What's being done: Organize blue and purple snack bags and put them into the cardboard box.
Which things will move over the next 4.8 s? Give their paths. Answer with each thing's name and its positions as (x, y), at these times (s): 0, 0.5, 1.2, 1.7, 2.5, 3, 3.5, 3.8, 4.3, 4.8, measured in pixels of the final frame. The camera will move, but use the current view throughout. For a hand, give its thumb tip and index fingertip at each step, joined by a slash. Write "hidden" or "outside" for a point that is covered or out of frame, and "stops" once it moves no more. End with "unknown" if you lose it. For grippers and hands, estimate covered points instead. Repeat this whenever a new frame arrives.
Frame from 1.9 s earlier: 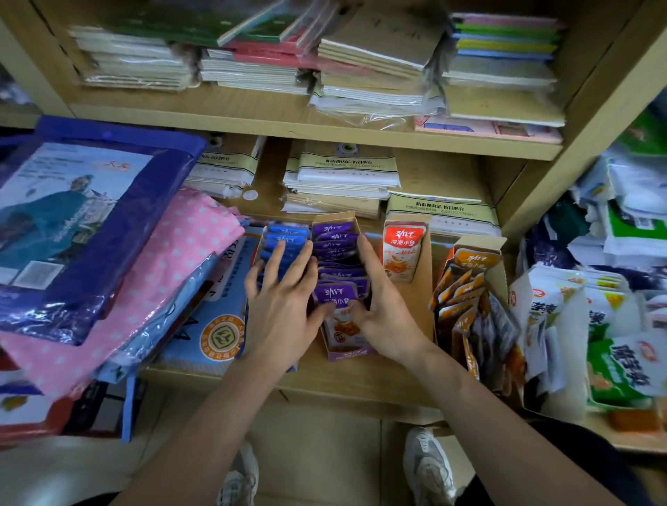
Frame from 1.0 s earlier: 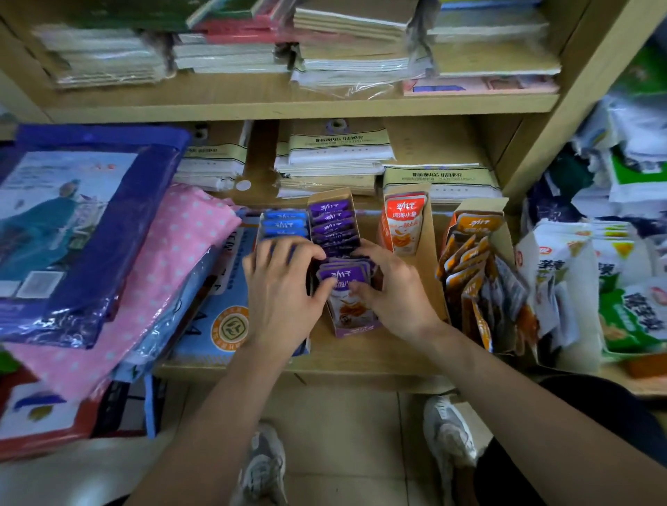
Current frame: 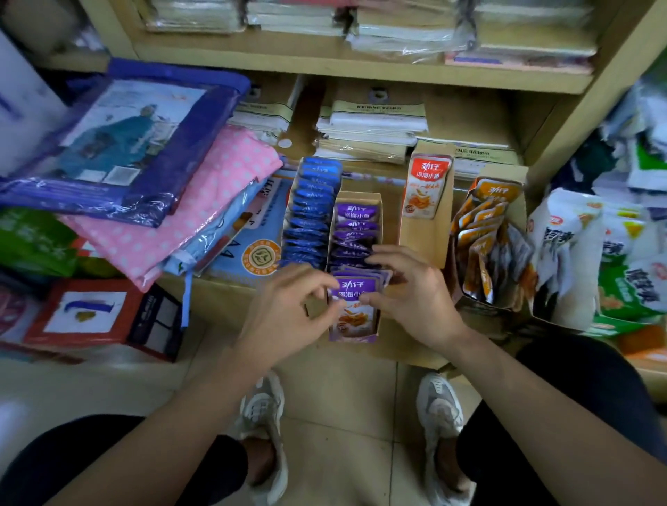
cardboard box of purple snack bags: (354, 266) (354, 265) (353, 256) (354, 256) (359, 245) (359, 245) (359, 245) (359, 245) (359, 245) (360, 239)
purple snack bag: hidden hidden hidden hidden (356, 269) (355, 243) (360, 224) (364, 223) (366, 216) (366, 216)
left hand: (342, 302)/(338, 286) (343, 286)/(334, 256) (344, 281)/(324, 246) (340, 282)/(324, 230) (348, 284)/(336, 276) (355, 280)/(353, 257) (345, 269)/(350, 260) (350, 250)/(352, 232) (355, 258)/(345, 203) (362, 256)/(346, 197)
right hand: (365, 293)/(370, 253) (383, 276)/(376, 263) (369, 263)/(374, 216) (382, 247)/(383, 213) (370, 261)/(366, 256) (370, 233)/(369, 217) (370, 209)/(378, 189) (380, 216)/(377, 194) (388, 233)/(400, 194) (359, 253)/(388, 189)

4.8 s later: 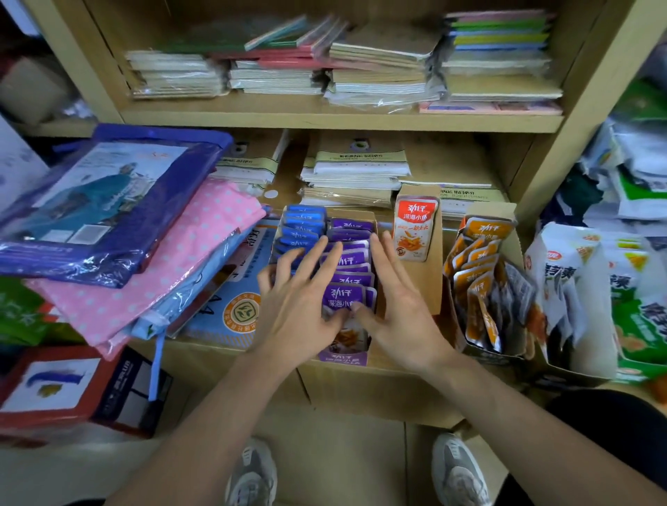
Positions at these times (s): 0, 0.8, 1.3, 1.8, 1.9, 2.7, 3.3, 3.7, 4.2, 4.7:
cardboard box of purple snack bags: (348, 287) (348, 286) (348, 286) (348, 287) (348, 288) (348, 285) (348, 287) (348, 287) (342, 282) (334, 282)
cardboard box of blue snack bags: (296, 248) (296, 248) (296, 248) (296, 248) (296, 248) (296, 248) (296, 248) (296, 248) (292, 281) (282, 284)
left hand: (352, 306)/(331, 243) (347, 310)/(326, 241) (356, 302)/(323, 225) (338, 247)/(332, 207) (338, 235)/(339, 212) (320, 299)/(318, 287) (327, 290)/(323, 287) (310, 318)/(306, 303) (281, 335)/(286, 328) (271, 345)/(272, 340)
right hand: (348, 302)/(373, 232) (359, 292)/(366, 249) (355, 280)/(374, 223) (361, 258)/(373, 224) (359, 260)/(369, 227) (372, 305)/(374, 302) (372, 296)/(374, 278) (372, 322)/(378, 297) (352, 355)/(348, 347) (341, 357)/(334, 336)

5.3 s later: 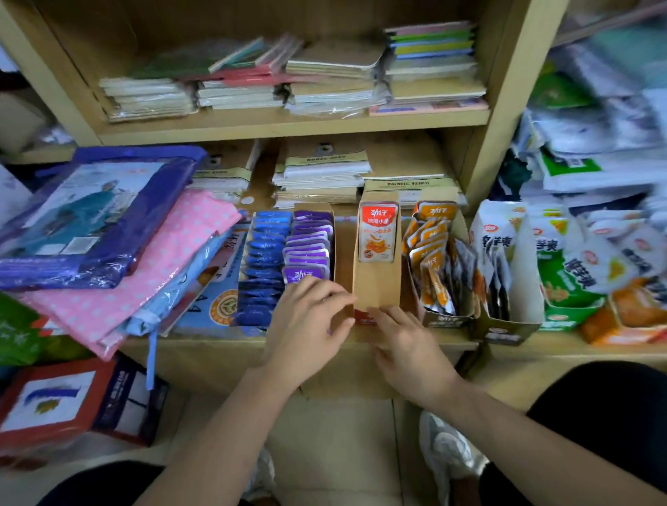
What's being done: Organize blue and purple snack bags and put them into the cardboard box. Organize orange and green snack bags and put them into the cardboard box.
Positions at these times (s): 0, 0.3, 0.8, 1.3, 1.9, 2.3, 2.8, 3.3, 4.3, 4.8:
cardboard box of red snack bags: (377, 261) (368, 272) (358, 275) stops
cardboard box of orange snack bags: (440, 261) (440, 261) (440, 261) (437, 258) (430, 288) (433, 288) (424, 288) (429, 289) (435, 290) (436, 288)
brown carton of white snack bags: (504, 271) (504, 271) (504, 271) (510, 268) (520, 267) (521, 274) stops
left hand: (351, 319)/(352, 298) (351, 337)/(349, 329) (371, 334)/(361, 320) (446, 340)/(452, 307) (439, 361)/(440, 354) (442, 330)/(420, 306) (416, 303)/(428, 288) (452, 292)/(433, 251) (448, 322)/(456, 296) (444, 327)/(454, 301)
right hand: (375, 348)/(367, 312) (389, 367)/(358, 335) (425, 363)/(414, 337) (522, 337)/(531, 322) (538, 331)/(553, 317) (471, 352)/(476, 305) (441, 337)/(451, 304) (439, 335)/(446, 308) (450, 261)/(434, 239) (434, 270)/(421, 248)

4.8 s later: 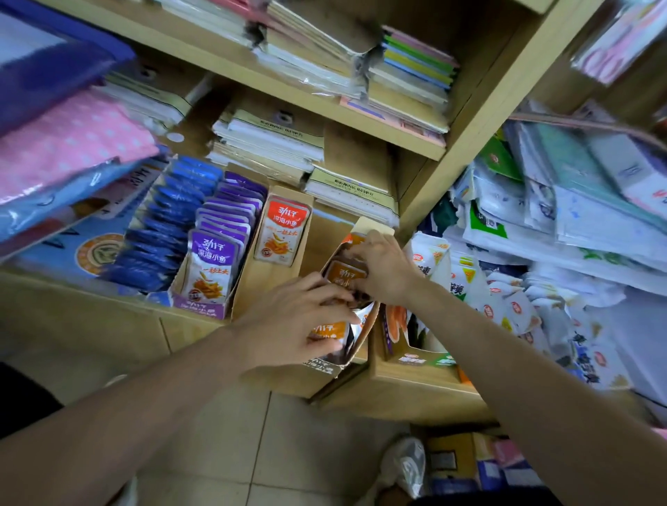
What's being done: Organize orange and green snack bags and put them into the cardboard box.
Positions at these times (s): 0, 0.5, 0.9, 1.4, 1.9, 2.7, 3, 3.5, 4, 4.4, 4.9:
cardboard box of orange snack bags: (346, 297) (347, 298) (342, 302) (348, 301) (351, 301) (359, 288) (357, 281) stops
orange and white snack bag: hidden hidden hidden hidden hidden hidden hidden (387, 282) (423, 243) (422, 228) (361, 232)
small bunch of orange snack bags: hidden hidden hidden hidden hidden hidden hidden (342, 311) (334, 270) (319, 230) (353, 229)
left hand: (341, 339)/(358, 316) (343, 339)/(362, 315) (340, 320)/(345, 269) (340, 273)/(351, 260) (356, 258)/(369, 248) (351, 276)/(353, 276) (342, 273)/(353, 251) (341, 313)/(342, 307) (308, 246)/(310, 251) (299, 230)/(295, 235) (342, 266)/(335, 271)
right hand: (351, 280)/(345, 255) (379, 258)/(379, 257) (373, 261)/(367, 256) (381, 268)/(369, 265) (372, 268)/(372, 266) (384, 279)/(374, 255) (372, 318)/(365, 289) (407, 268)/(405, 268) (448, 240)/(457, 237) (429, 246)/(426, 242) (369, 276)/(350, 248)

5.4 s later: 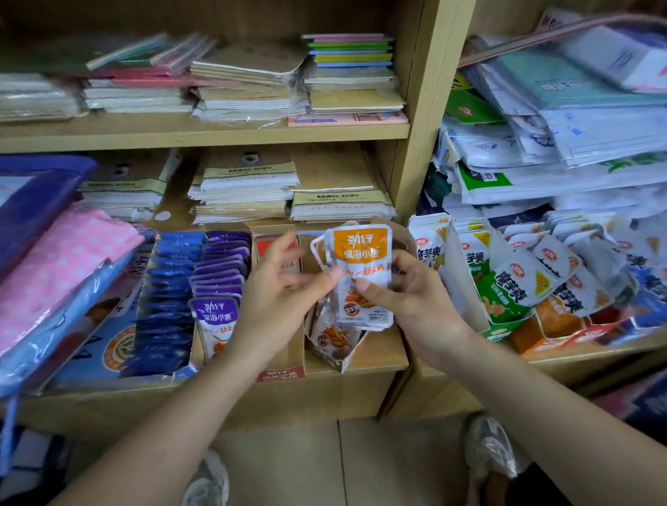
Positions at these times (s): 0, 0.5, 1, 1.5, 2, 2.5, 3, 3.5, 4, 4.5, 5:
orange and white snack bag: (362, 273) (341, 301) (345, 301) (337, 308) (349, 311) hidden hidden hidden hidden hidden hidden
small bunch of orange snack bags: (349, 273) (338, 298) (345, 295) (340, 305) (349, 307) hidden hidden hidden hidden hidden hidden
left hand: (337, 271)/(309, 231) (333, 282)/(335, 257) (339, 280)/(344, 256) (330, 289)/(335, 276) (339, 303)/(335, 289) (354, 324)/(361, 294) (344, 316)/(350, 294) (336, 323)/(353, 328) (341, 311)/(343, 299) (351, 310)/(356, 313) (339, 285)/(342, 250)
right hand: (358, 284)/(362, 265) (342, 308)/(346, 289) (352, 313)/(362, 293) (341, 352)/(375, 295) (367, 362)/(373, 294) (369, 342)/(367, 294) (368, 375)/(370, 351) (375, 399)/(363, 334) (372, 379)/(364, 330) (370, 369)/(377, 290) (365, 386)/(360, 323)

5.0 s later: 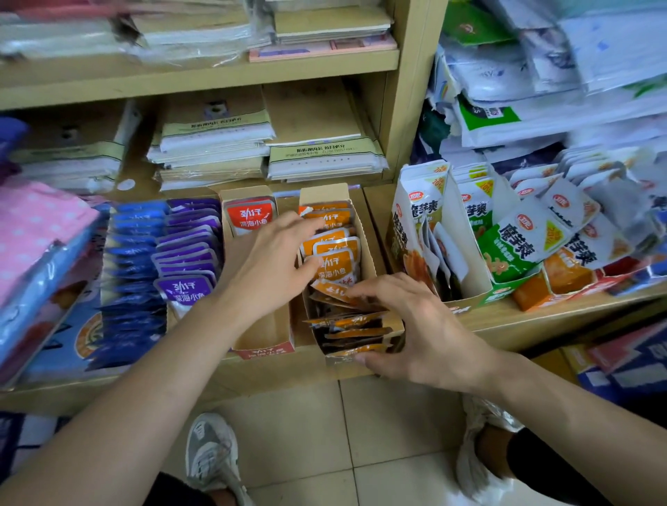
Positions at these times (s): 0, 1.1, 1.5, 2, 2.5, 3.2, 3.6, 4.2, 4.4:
left hand: (324, 252)/(325, 212) (316, 254)/(334, 233) (295, 265)/(325, 270) (311, 263)/(327, 247) (316, 273)/(322, 268) (313, 271)/(328, 277) (319, 253)/(319, 228) (324, 264)/(326, 257) (330, 283)/(338, 276)
right hand: (355, 361)/(347, 294) (356, 351)/(350, 296) (353, 352)/(354, 298) (353, 353)/(356, 297) (356, 353)/(358, 298) (353, 370)/(342, 298) (354, 355)/(345, 292) (352, 349)/(356, 271) (352, 344)/(365, 245)

